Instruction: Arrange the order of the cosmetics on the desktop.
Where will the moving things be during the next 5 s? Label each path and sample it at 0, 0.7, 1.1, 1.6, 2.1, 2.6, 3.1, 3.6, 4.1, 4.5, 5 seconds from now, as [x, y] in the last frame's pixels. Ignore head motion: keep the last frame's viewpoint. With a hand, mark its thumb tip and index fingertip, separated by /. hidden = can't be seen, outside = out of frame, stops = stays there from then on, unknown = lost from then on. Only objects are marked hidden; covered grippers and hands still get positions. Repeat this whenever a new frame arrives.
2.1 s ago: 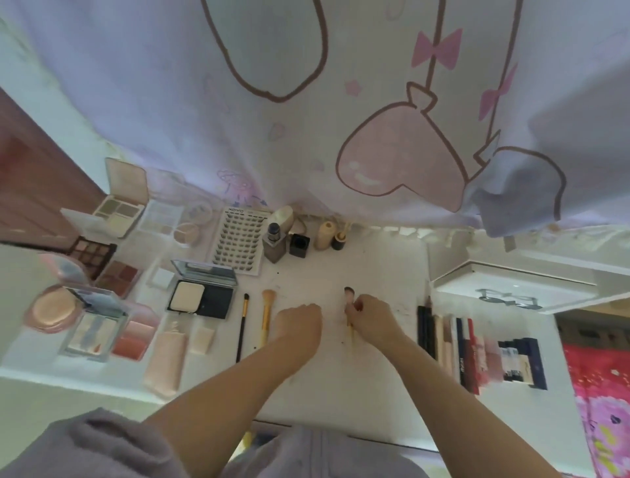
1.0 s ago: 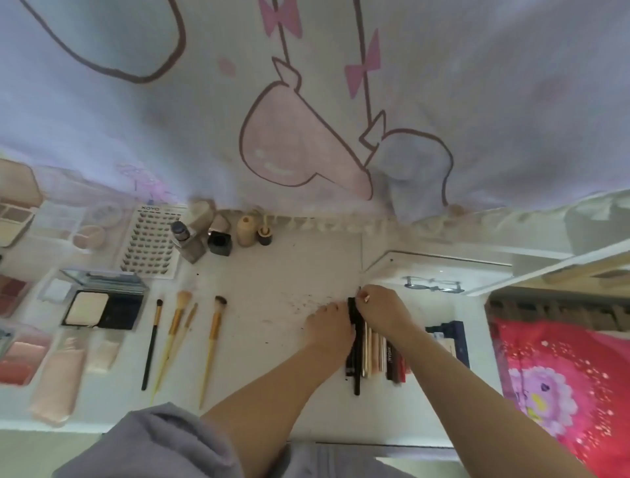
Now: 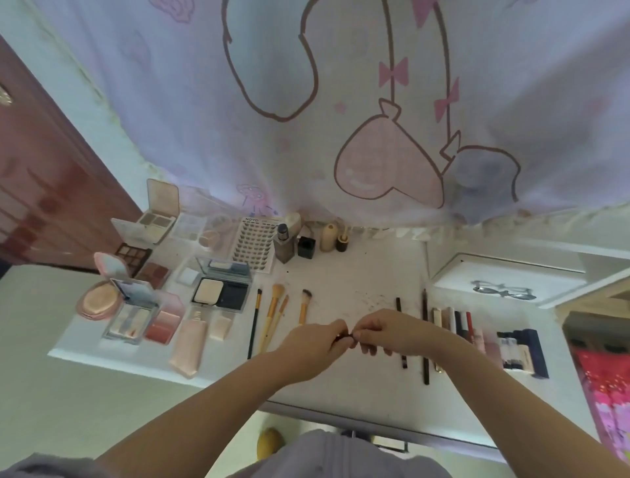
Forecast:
slim black makeup pencil: [345, 337] [298, 343] [296, 341] [293, 330] stops
slim black eyeliner pen: [401, 333] [401, 333] [401, 333] [380, 320] [385, 329] [347, 336] [315, 326] stops
black eyeliner cap: hidden hidden hidden hidden hidden [389, 316] [331, 322] [320, 328] stops
long black eyebrow pencil: [425, 337] [425, 337] [425, 337] [425, 337] [425, 337] [425, 337] [425, 337] [425, 337] [408, 296] [383, 301] [333, 344]
left hand: [350, 336]/[343, 338] [312, 307]/[300, 313] [310, 297]/[297, 302] [388, 315]/[376, 323] [383, 329]/[381, 337] [354, 312]/[354, 331] [325, 302]/[313, 311] [388, 292]/[375, 302] [400, 302]/[395, 304] [380, 303]/[373, 306] [346, 302]/[350, 317]
right hand: [352, 331]/[353, 348] [322, 314]/[330, 326] [341, 298]/[352, 308] [384, 300]/[389, 311] [385, 326]/[391, 340] [389, 320]/[391, 332] [332, 317]/[336, 332] [422, 285]/[427, 296] [404, 286]/[413, 293] [378, 297]/[386, 312] [399, 302]/[397, 309]

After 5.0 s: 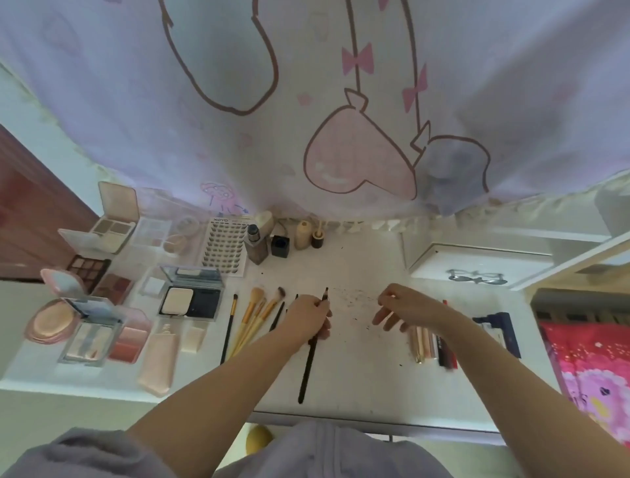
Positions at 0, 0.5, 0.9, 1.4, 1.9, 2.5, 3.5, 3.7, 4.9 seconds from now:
long black eyebrow pencil: [313, 347] [312, 339] [301, 338] stops
small clear pencil cap: [386, 297] [333, 324] [322, 320] stops
gold mascara tube: [418, 344] [418, 344] [418, 344] [422, 326] [396, 296] [376, 291] [361, 284] [362, 285] [367, 285]
mascara wand with gold handle: hidden hidden hidden hidden hidden hidden [385, 278] [383, 281] [400, 275]
left hand: [325, 301]/[330, 317] [314, 293]/[305, 301] [327, 280]/[315, 288] [422, 324]/[404, 332] [384, 303]/[379, 308] [374, 288]/[367, 304] [366, 282]/[358, 287] [368, 282]/[360, 286] [375, 282]/[367, 286]
right hand: [378, 298]/[377, 305] [336, 317]/[339, 323] [353, 299]/[361, 308] [411, 296]/[420, 308] [384, 280]/[396, 294] [381, 262]/[380, 284] [383, 272]/[381, 286] [381, 272]/[383, 291] [391, 277]/[386, 283]

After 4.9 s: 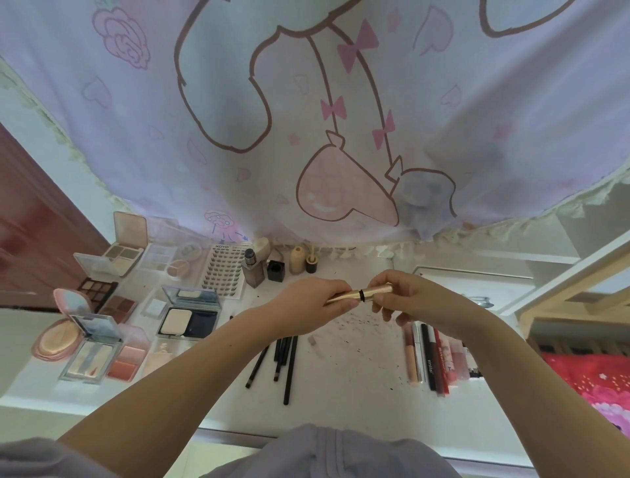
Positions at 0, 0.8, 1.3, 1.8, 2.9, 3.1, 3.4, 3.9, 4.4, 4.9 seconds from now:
gold mascara tube: [345, 297] [338, 296] [295, 302] [332, 343] [307, 345] stops
mascara wand with gold handle: [378, 291] [371, 292] [392, 294] [358, 338] [326, 340] stops
peach-pink cosmetic tube: [411, 360] [411, 360] [411, 360] [411, 360] [402, 337] [400, 333] [373, 313] [336, 298] [330, 284] [337, 285]
applicator wand with mauve-brown handle: hidden hidden hidden hidden hidden hidden [384, 308] [347, 296] [340, 282] [350, 285]
left hand: [356, 298]/[350, 302] [352, 297]/[349, 299] [304, 304]/[302, 312] [335, 328]/[324, 342] [405, 340]/[393, 333] [398, 332]/[386, 329] [371, 314]/[363, 318] [335, 296]/[331, 302] [329, 284]/[327, 289] [336, 284]/[333, 288]
right hand: [370, 293]/[367, 299] [366, 290]/[364, 298] [401, 297]/[397, 295] [356, 341]/[362, 353] [409, 321]/[413, 332] [399, 314]/[408, 335] [383, 299]/[387, 318] [347, 284]/[346, 307] [344, 282]/[342, 286] [352, 271]/[354, 289]

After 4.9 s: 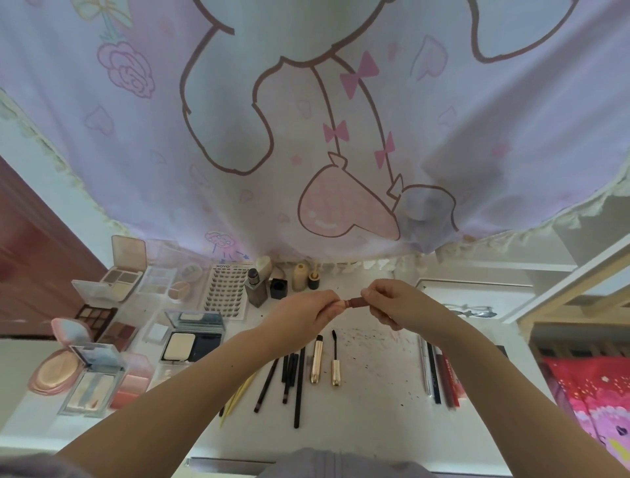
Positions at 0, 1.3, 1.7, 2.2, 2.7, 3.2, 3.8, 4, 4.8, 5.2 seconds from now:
peach-pink cosmetic tube: [345, 304] [339, 340] [350, 352] [341, 355] [333, 358] stops
applicator wand with mauve-brown handle: [359, 303] [398, 326] [371, 350] [347, 349] stops
silver mascara tube: [425, 368] [425, 368] [425, 368] [425, 368] [427, 364] [385, 349] [352, 329] [351, 329] [361, 310] [358, 310]
mascara wand with silver handle: hidden hidden hidden hidden hidden hidden [383, 333] [380, 339] [398, 312] [395, 310]
left hand: [344, 302]/[341, 305] [343, 329]/[339, 341] [349, 347]/[335, 354] [344, 339]/[332, 339] [422, 353]/[402, 343] [383, 349]/[376, 347] [355, 329]/[339, 325] [350, 331]/[339, 330] [360, 311]/[351, 310] [359, 310]/[350, 309]
right hand: [360, 288]/[361, 306] [407, 334]/[397, 329] [366, 360]/[373, 371] [357, 351]/[365, 362] [423, 331]/[428, 341] [385, 329]/[395, 346] [366, 317]/[367, 332] [370, 310]/[373, 336] [387, 294]/[384, 313] [386, 296]/[380, 310]

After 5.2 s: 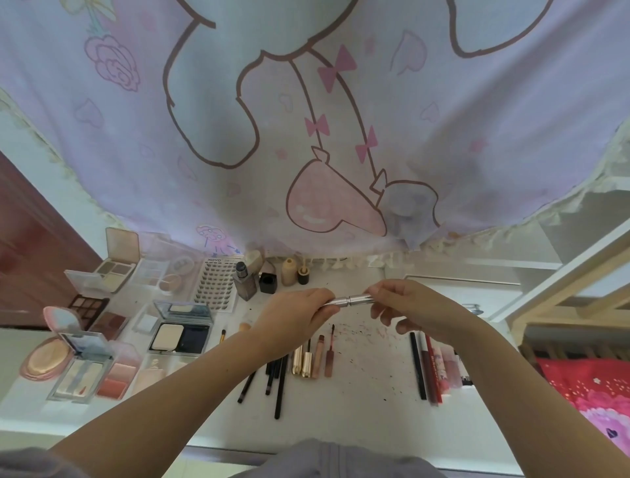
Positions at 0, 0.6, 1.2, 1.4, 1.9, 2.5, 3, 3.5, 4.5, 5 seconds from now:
silver mascara tube: [337, 303] [328, 311] [343, 341] [340, 343] [336, 344] stops
mascara wand with silver handle: [361, 300] [368, 307] [380, 347] [357, 347] [340, 334] stops
black liner pen with white lettering: [418, 366] [418, 366] [418, 366] [418, 366] [418, 366] [404, 353] [376, 328] [350, 341] [343, 339] [343, 339]
dark rose lip gloss tube: [429, 376] [429, 376] [429, 376] [429, 376] [429, 376] [429, 376] [429, 376] [429, 376] [389, 368] [394, 345]
left hand: [338, 303]/[332, 302] [326, 309]/[323, 307] [345, 342]/[332, 351] [343, 341]/[327, 342] [349, 332]/[339, 328] [405, 351]/[392, 344] [372, 328]/[369, 331] [346, 343]/[348, 348] [383, 341]/[373, 337] [387, 348]/[375, 347]
right hand: [366, 290]/[360, 304] [378, 305]/[375, 309] [375, 363]/[375, 365] [351, 359]/[357, 367] [373, 337]/[380, 347] [399, 332]/[413, 346] [374, 317]/[376, 339] [413, 352]/[400, 347] [385, 323]/[399, 334] [391, 325]/[398, 346]

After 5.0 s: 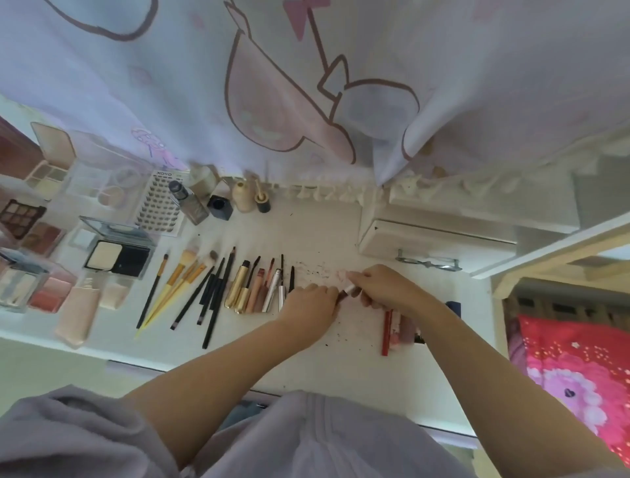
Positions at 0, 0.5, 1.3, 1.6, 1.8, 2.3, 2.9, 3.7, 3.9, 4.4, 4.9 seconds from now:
dark rose lip gloss tube: [341, 297] [325, 321] [264, 393] [271, 392] [287, 379] [318, 370] [304, 326] [300, 321] [308, 297] stops
red lip gloss wand with white handle: [353, 291] [345, 312] [299, 377] [304, 380] [318, 375] [343, 369] [371, 336] [326, 288] stops
red lip pencil: [387, 332] [387, 332] [387, 332] [387, 332] [387, 332] [387, 332] [387, 332] [387, 332] [388, 318] [375, 288] [364, 317]
left hand: [338, 296]/[329, 292] [329, 302]/[326, 303] [292, 340]/[290, 337] [296, 344]/[294, 340] [307, 336]/[304, 333] [327, 337]/[322, 332] [312, 297]/[314, 301] [319, 272]/[303, 267] [370, 287]/[360, 282] [373, 287]/[368, 291] [362, 316]/[355, 321]
right hand: [348, 272]/[352, 296] [344, 285]/[348, 305] [317, 333]/[317, 354] [323, 336]/[323, 355] [332, 334]/[331, 344] [351, 324]/[351, 345] [382, 333]/[378, 334] [331, 300]/[342, 313] [395, 275]/[404, 282] [379, 276]/[385, 289] [364, 315]/[363, 329]

